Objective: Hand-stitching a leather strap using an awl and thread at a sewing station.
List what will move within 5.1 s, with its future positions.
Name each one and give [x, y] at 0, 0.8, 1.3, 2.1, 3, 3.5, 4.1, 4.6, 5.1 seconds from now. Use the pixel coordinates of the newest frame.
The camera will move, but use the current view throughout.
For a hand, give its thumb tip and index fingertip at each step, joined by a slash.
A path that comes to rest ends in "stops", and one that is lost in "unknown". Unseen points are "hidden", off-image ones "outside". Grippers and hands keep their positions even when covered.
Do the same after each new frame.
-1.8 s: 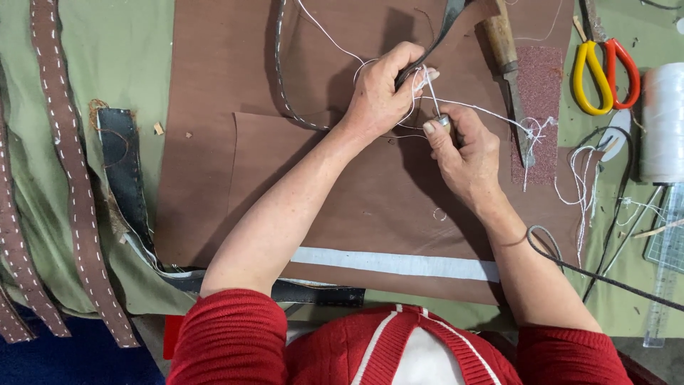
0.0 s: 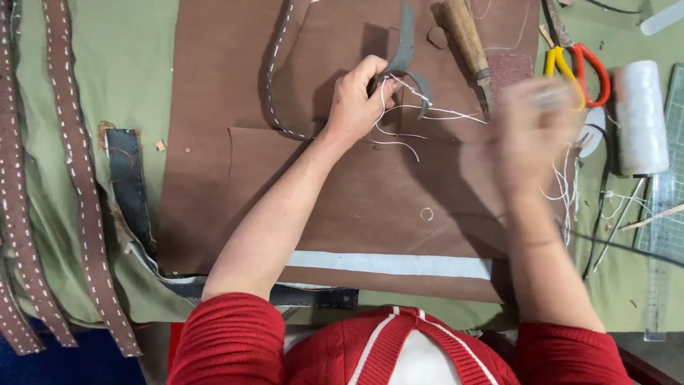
brown leather strap with white stitching: [308, 137] [311, 139] [307, 138] [311, 138] [313, 140] [314, 139] [317, 138] [324, 137] [324, 133]
wooden-handled awl: [543, 101] [470, 118] [454, 122] [444, 128] [468, 113] [495, 110] [479, 106] [493, 111] [503, 110]
white stitching thread: [387, 94] [398, 102] [402, 108] [402, 105] [404, 112] [411, 111] [411, 119] [413, 108] [430, 123]
left hand: [391, 82]/[388, 83] [402, 86]/[390, 66] [404, 107]/[410, 96] [401, 101]/[399, 89] [413, 105]/[403, 97] [406, 109]/[407, 101] [432, 123]/[427, 105] [403, 75]/[411, 88] [430, 113]/[397, 117]
right hand: [555, 93]/[550, 86] [455, 99]/[462, 110] [442, 115]/[467, 80] [416, 129]/[438, 98] [440, 104]/[455, 108] [465, 97]/[481, 100] [453, 96]/[462, 100] [468, 94]/[479, 102] [480, 90]/[489, 101]

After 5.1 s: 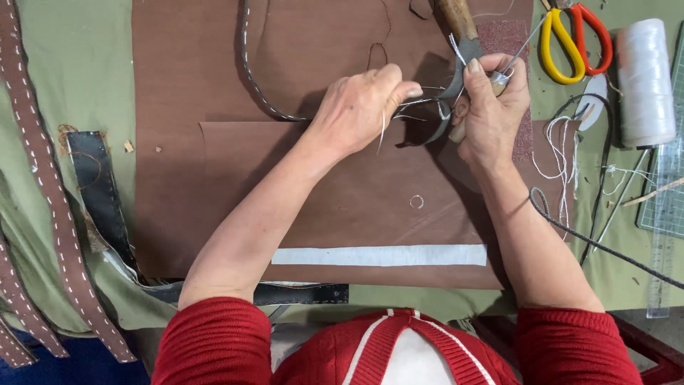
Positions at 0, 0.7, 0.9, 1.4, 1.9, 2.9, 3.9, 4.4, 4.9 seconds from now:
brown leather strap with white stitching: [303, 120] [300, 108] [359, 127] [344, 130] [345, 129] [358, 121] [317, 126] [304, 119] [310, 80]
wooden-handled awl: [498, 81] [519, 72] [511, 74] [497, 81] [503, 79] [508, 77] [469, 38] [444, 49] [457, 41]
white stitching thread: [417, 102] [427, 90] [420, 85] [389, 107] [394, 106] [401, 99] [426, 11] [394, 97] [396, 73]
left hand: [417, 90]/[382, 97] [416, 94]/[369, 111] [397, 60]/[360, 95] [311, 142]/[395, 174] [354, 121]/[405, 130] [225, 173]/[245, 158] [462, 115]/[451, 74] [405, 134]/[382, 108] [284, 108]/[286, 91]
right hand: [472, 61]/[482, 72] [494, 53]/[505, 62] [486, 56]/[495, 65] [476, 63]/[485, 70] [480, 62]/[489, 69] [485, 62]/[490, 67] [442, 27]/[452, 33] [418, 41]/[426, 38] [428, 31]/[438, 38]

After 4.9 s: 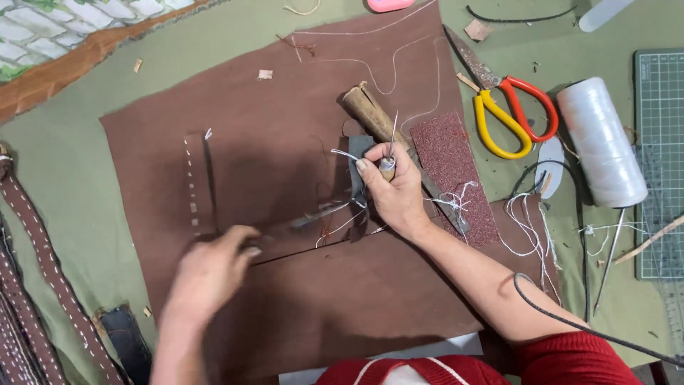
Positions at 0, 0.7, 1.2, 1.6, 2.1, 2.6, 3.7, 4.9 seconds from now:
brown leather strap with white stitching: [267, 235] [243, 202] [237, 224] [246, 223] [244, 228] [243, 220] [244, 221] [239, 225]
wooden-handled awl: [388, 165] [385, 166] [388, 165] [389, 164] [361, 198] [391, 162] [339, 178] [334, 174]
white stitching thread: [340, 209] [308, 198] [345, 197] [352, 141] [331, 170] [358, 161] [350, 141] [328, 141]
left hand: [256, 254]/[256, 235] [142, 230]/[123, 211] [333, 221]/[319, 180] [327, 184]/[328, 172] [317, 172]/[311, 143] [318, 175]/[327, 157] [311, 169]/[312, 146] [289, 160]/[292, 140]
right hand: [359, 163]/[369, 167] [357, 163]/[369, 166] [359, 162]/[369, 156] [365, 159]/[371, 145] [321, 208]/[346, 165] [373, 157]/[385, 133] [339, 190]/[331, 164] [339, 189]/[331, 167]

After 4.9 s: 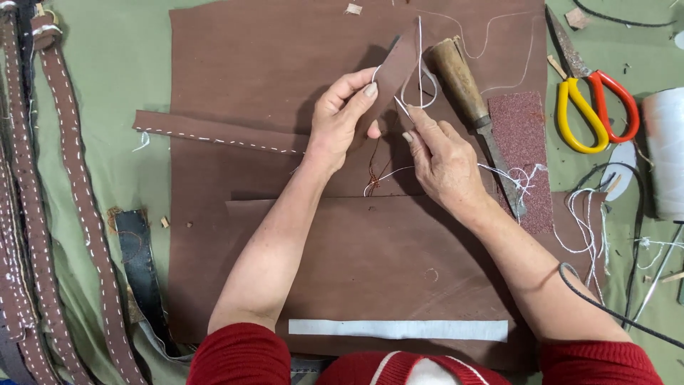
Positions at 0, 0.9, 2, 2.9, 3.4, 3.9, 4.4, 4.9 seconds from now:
brown leather strap with white stitching: [299, 144] [313, 149] [357, 165] [363, 173] [362, 161] [372, 161] [379, 189] [373, 169]
wooden-handled awl: [410, 117] [422, 125] [493, 150] [507, 159] [491, 168] [493, 189] [498, 174] [478, 157]
white stitching thread: [421, 75] [454, 71] [541, 102] [512, 117] [505, 131] [514, 161] [514, 136] [484, 125]
left hand: [376, 85]/[381, 67] [390, 97]/[400, 86] [443, 137]/[459, 146] [437, 142]/[427, 165] [428, 135]/[434, 151] [431, 149]/[440, 158] [431, 135]/[441, 146] [413, 127]/[429, 137]
right hand: [410, 134]/[409, 108] [413, 134]/[413, 112] [466, 104]/[426, 118] [453, 124]/[430, 117] [452, 117]/[423, 110] [469, 127]/[437, 121] [459, 123]/[422, 121] [441, 104]/[415, 107]

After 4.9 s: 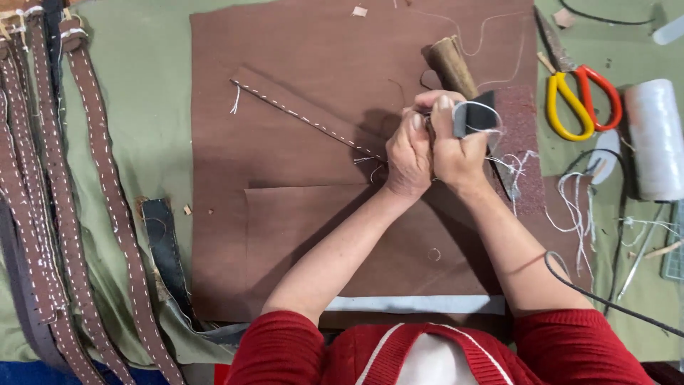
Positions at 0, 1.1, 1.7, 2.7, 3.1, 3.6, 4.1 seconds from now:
brown leather strap with white stitching: [379, 157] [381, 152] [386, 149] [350, 136] [337, 136] [372, 152] [379, 147]
wooden-handled awl: [474, 143] [482, 151] [490, 148] [428, 138] [423, 130] [419, 129] [420, 123]
white stitching thread: [479, 115] [502, 117] [514, 117] [414, 85] [408, 84] [463, 81] [428, 85]
left hand: [416, 118]/[429, 128] [428, 121]/[438, 128] [436, 115]/[443, 124] [395, 77]/[410, 89] [388, 70]/[411, 84] [412, 83]/[413, 78] [398, 77]/[400, 75]
right hand: [441, 97]/[417, 101] [449, 100]/[415, 112] [463, 95]/[432, 108] [434, 104]/[413, 140] [432, 109]/[411, 134] [421, 114]/[408, 141] [422, 113]/[412, 137]

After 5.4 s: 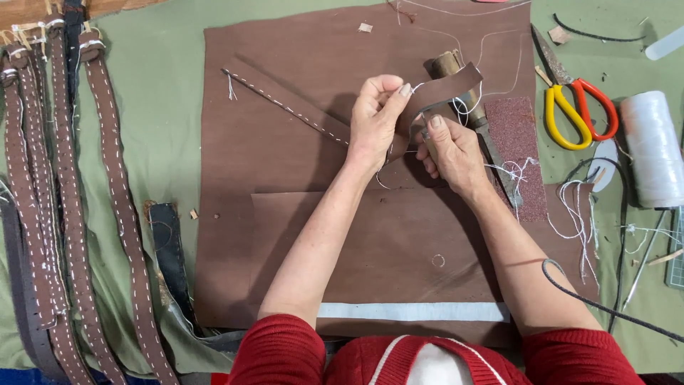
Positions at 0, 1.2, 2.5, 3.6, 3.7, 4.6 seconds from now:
brown leather strap with white stitching: [393, 148] [392, 151] [383, 155] [373, 165] [373, 164] [381, 160]
white stitching thread: [462, 101] [470, 91] [456, 108] [421, 30] [426, 32] [421, 45]
right hand: [433, 115]/[416, 138] [431, 122]/[422, 142] [418, 133]/[434, 116] [404, 143]/[425, 122] [405, 142]/[416, 135] [409, 141]/[421, 128]

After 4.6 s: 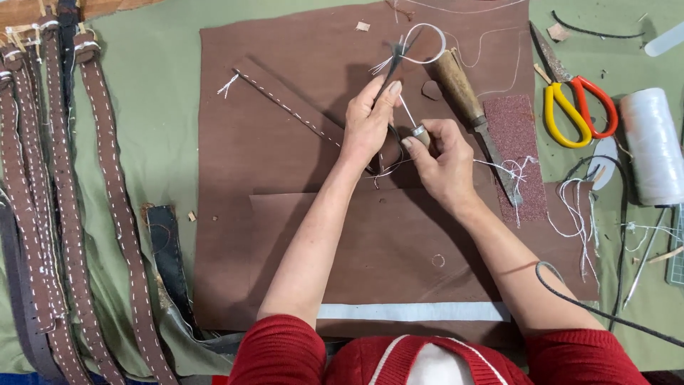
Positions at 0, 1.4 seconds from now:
wooden-handled awl: [420, 133] [411, 144]
white stitching thread: [420, 44] [398, 74]
left hand: [397, 85]/[401, 83] [374, 76]/[387, 88]
right hand: [409, 141]/[420, 128] [409, 137]/[403, 140]

